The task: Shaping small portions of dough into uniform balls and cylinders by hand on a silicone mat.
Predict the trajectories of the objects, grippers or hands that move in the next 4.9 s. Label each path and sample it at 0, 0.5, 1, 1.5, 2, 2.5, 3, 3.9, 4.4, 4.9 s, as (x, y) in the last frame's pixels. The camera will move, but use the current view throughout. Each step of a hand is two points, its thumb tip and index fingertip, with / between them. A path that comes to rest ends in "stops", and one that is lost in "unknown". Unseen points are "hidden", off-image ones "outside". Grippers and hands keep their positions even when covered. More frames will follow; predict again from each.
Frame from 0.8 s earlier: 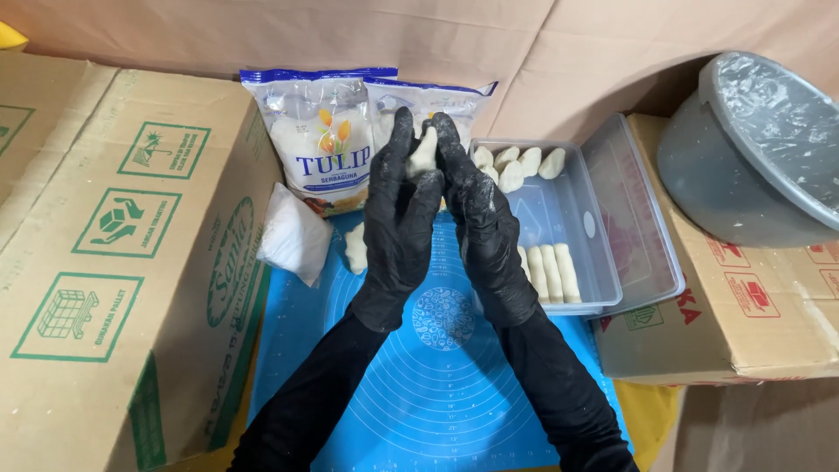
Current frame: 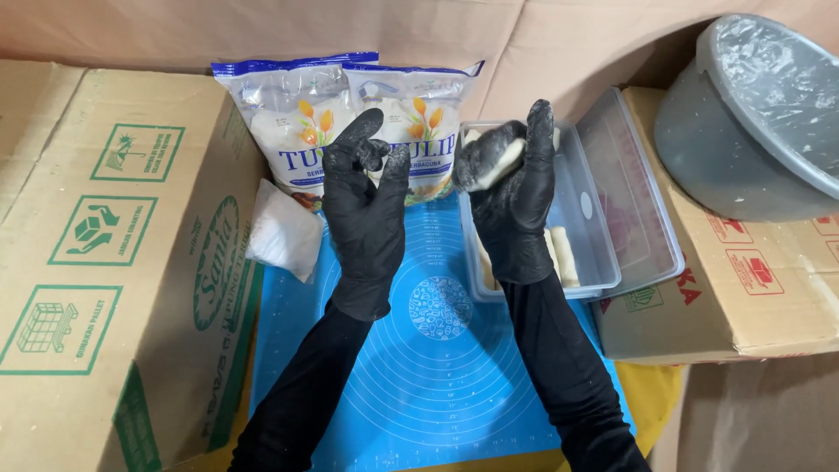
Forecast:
white dough piece: (499, 159) (483, 147) (500, 176) (464, 135) (481, 184) (456, 137) (497, 187) (487, 184) (429, 141) (473, 176)
left hand: (404, 145)/(385, 136) (410, 154)/(403, 129) (423, 155)/(412, 129) (380, 147)/(368, 127) (381, 143)/(370, 123) (381, 142)/(373, 124) (395, 146)/(390, 127) (383, 141)/(379, 126) (378, 144)/(368, 128) (386, 142)/(380, 127)
right hand: (534, 108)/(496, 150) (490, 125)/(463, 116) (525, 120)/(494, 177) (483, 119)/(442, 106) (499, 128)/(482, 178) (475, 125)/(447, 110) (517, 123)/(503, 182) (502, 119)/(487, 182) (446, 136)/(429, 105) (484, 124)/(467, 167)

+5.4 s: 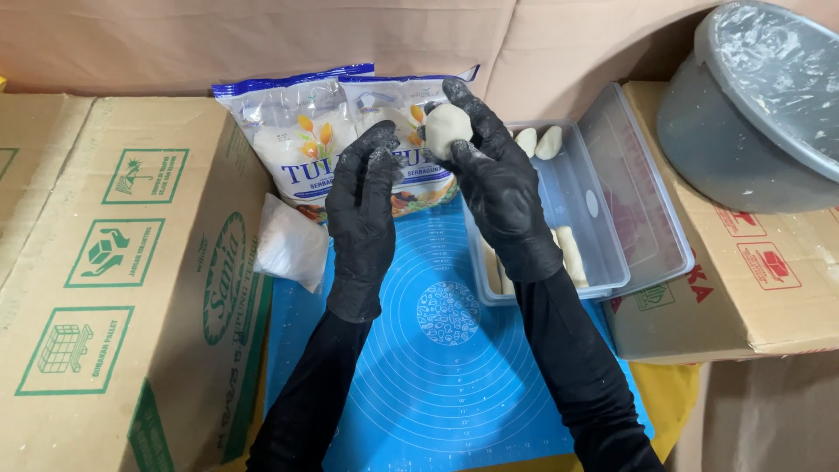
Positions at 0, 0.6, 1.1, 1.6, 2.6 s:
white dough piece: (447, 130) (426, 153) (424, 168) (429, 168) (393, 171)
left hand: (383, 151)/(376, 128) (423, 159)/(401, 121) (408, 172)/(392, 150) (417, 170)/(397, 145) (376, 183)/(377, 146)
right hand: (456, 140)/(458, 94) (406, 179)/(426, 115) (405, 172)/(428, 126) (411, 187)/(426, 134) (398, 187)/(393, 144)

